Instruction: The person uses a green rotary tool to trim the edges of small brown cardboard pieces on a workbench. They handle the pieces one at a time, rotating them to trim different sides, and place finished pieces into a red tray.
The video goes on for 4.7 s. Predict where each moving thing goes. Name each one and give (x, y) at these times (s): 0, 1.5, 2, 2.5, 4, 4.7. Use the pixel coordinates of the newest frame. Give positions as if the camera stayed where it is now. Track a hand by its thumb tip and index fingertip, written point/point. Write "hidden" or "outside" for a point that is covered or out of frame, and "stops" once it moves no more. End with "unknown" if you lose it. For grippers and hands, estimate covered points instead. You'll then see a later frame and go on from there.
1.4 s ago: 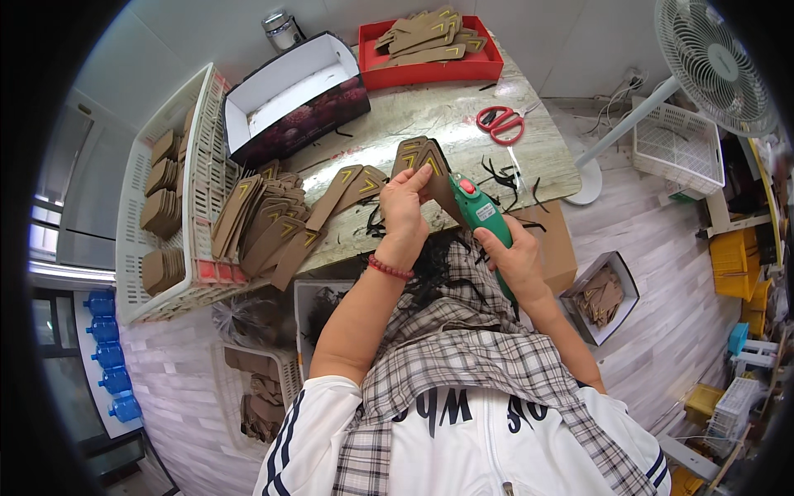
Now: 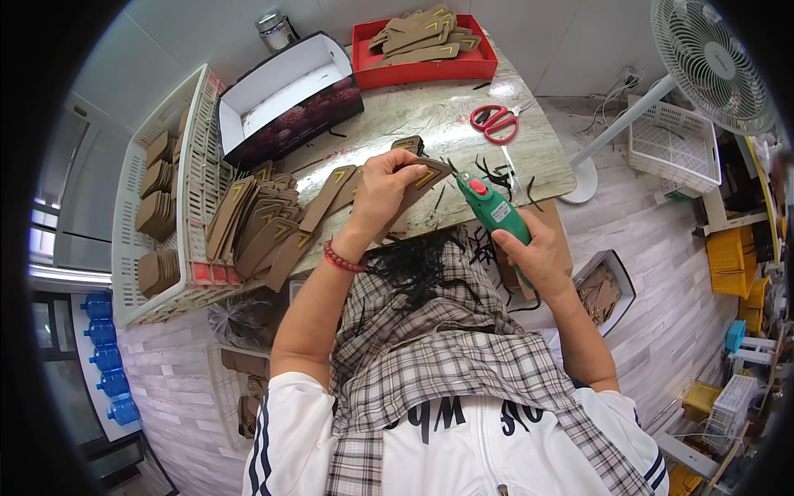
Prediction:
green rotary trimming tool: (495, 211) (475, 214) (475, 209) (484, 203) (498, 225) (500, 220)
brown piece with yellow chevron: (416, 188) (331, 193) (331, 193) (331, 193) hidden hidden
brown piece with yellow chevron: hidden (409, 186) (434, 181) (441, 211) (331, 192) (331, 192)
left hand: (423, 169)/(423, 170) (398, 160)/(398, 160) (417, 162)/(417, 164) (432, 180)/(433, 181) (424, 175)/(421, 159) (422, 173)/(417, 164)
right hand: (495, 234)/(501, 218) (474, 233)/(481, 228) (471, 230)/(479, 224) (479, 225)/(486, 218) (496, 244)/(502, 235) (496, 239)/(501, 235)

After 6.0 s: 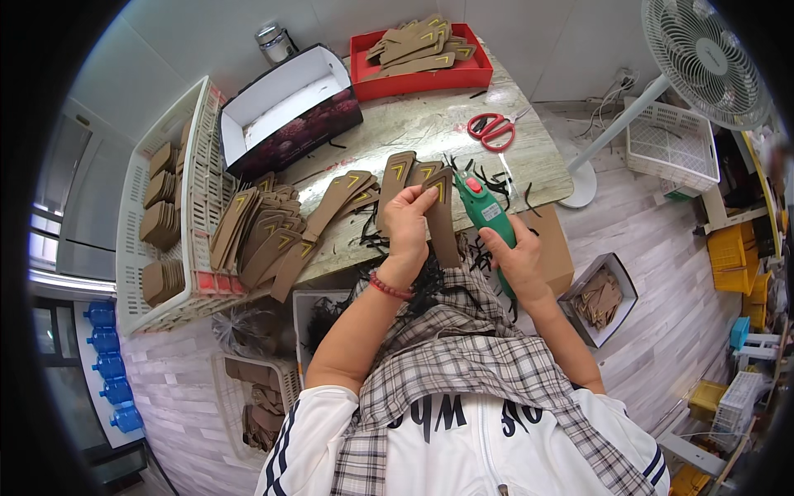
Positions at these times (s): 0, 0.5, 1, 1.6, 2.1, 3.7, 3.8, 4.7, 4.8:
green rotary trimming tool: (485, 211) (488, 217) (488, 224) (496, 223) (501, 224) (493, 213) (493, 213) (489, 224) (489, 224)
brown piece with yellow chevron: (442, 217) (421, 212) (405, 200) (337, 198) stops
brown piece with yellow chevron: hidden hidden (418, 202) (418, 202) (418, 202) (435, 211) (431, 211) (410, 197) (409, 197)
left hand: (433, 189)/(433, 187) (422, 180)/(425, 181) (416, 182)/(414, 184) (385, 178)/(377, 153) (428, 183)/(433, 165) (434, 181)/(435, 181) (431, 180)/(433, 179) (421, 184)/(418, 184) (421, 187)/(418, 187)
right hand: (482, 232)/(490, 224) (486, 239)/(492, 226) (489, 249)/(494, 226) (494, 244)/(501, 234) (498, 242)/(502, 238) (488, 234)/(495, 225) (489, 235)/(496, 225) (491, 247)/(498, 227) (490, 248)/(497, 228)

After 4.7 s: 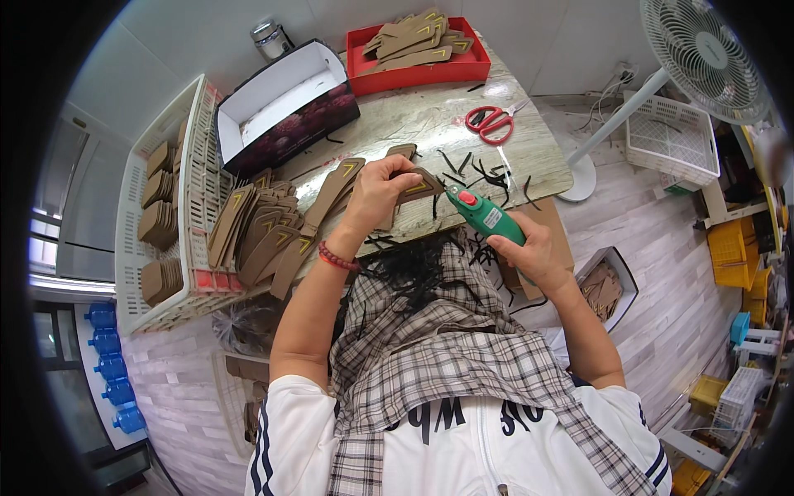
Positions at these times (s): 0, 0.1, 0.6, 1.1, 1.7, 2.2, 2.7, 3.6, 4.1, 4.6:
green rotary trimming tool: (488, 217) (487, 217) (474, 207) (486, 217) (472, 211) (475, 209) (482, 205) (486, 209) stops
brown piece with yellow chevron: (407, 191) (405, 191) (373, 181) (326, 192) (326, 192) (326, 192) (326, 192) (326, 192) (326, 192) hidden
brown piece with yellow chevron: (392, 179) (392, 179) (392, 179) (392, 179) (426, 175) (437, 185) (436, 204) (416, 201) (405, 192) (343, 181)
left hand: (419, 178)/(416, 178) (418, 180)/(415, 181) (380, 173)/(379, 174) (399, 177)/(390, 157) (407, 157)/(404, 157) (424, 169)/(423, 170) (428, 179)/(428, 180) (415, 172)/(418, 171) (412, 173)/(411, 176) (356, 161)/(356, 162)
right hand: (490, 241)/(497, 221) (489, 242)/(496, 222) (475, 231)/(482, 216) (485, 236)/(491, 230) (470, 231)/(476, 224) (470, 229)/(477, 222) (477, 224)/(484, 220) (482, 231)/(489, 220) (488, 238)/(494, 220) (482, 235)/(490, 220)

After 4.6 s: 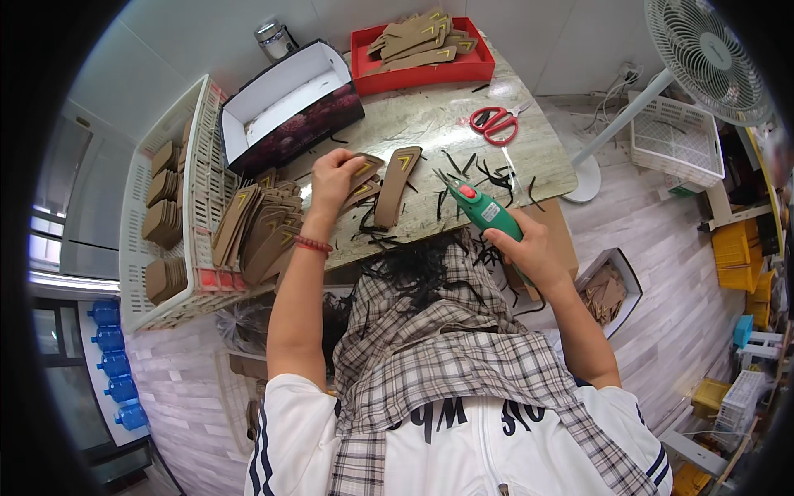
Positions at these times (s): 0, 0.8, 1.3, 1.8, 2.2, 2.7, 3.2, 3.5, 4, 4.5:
green rotary trimming tool: (488, 212) (485, 217) (478, 215) (470, 209) (476, 206) (487, 204) (490, 211) (486, 215) (488, 214) (493, 222)
brown piece with yellow chevron: (351, 180) (335, 191) (335, 191) (335, 191) (335, 191) (335, 191) (335, 191) (335, 191) hidden hidden
brown piece with yellow chevron: (393, 186) (393, 186) (401, 181) (424, 176) (439, 186) (426, 202) (411, 188) (405, 190) (347, 183) (333, 192)
brown piece with black tip: hidden hidden (350, 211) (360, 209) (360, 209) (360, 209) (360, 209) (360, 209) (360, 209) (361, 199)
left hand: (364, 160)/(363, 161) (408, 174)/(410, 152) (397, 158)/(391, 156) (406, 157)/(400, 158) (424, 170)/(423, 171) (424, 173)/(422, 170) (415, 168)/(414, 166) (413, 173)/(411, 173) (356, 165)/(352, 159) (396, 179)/(389, 174)
right hand: (488, 234)/(496, 220) (486, 235)/(491, 232) (475, 234)/(481, 231) (468, 227)/(473, 223) (472, 225)/(478, 216) (483, 226)/(489, 218) (487, 235)/(496, 220) (488, 239)/(494, 218) (485, 236)/(493, 219) (493, 242)/(498, 236)

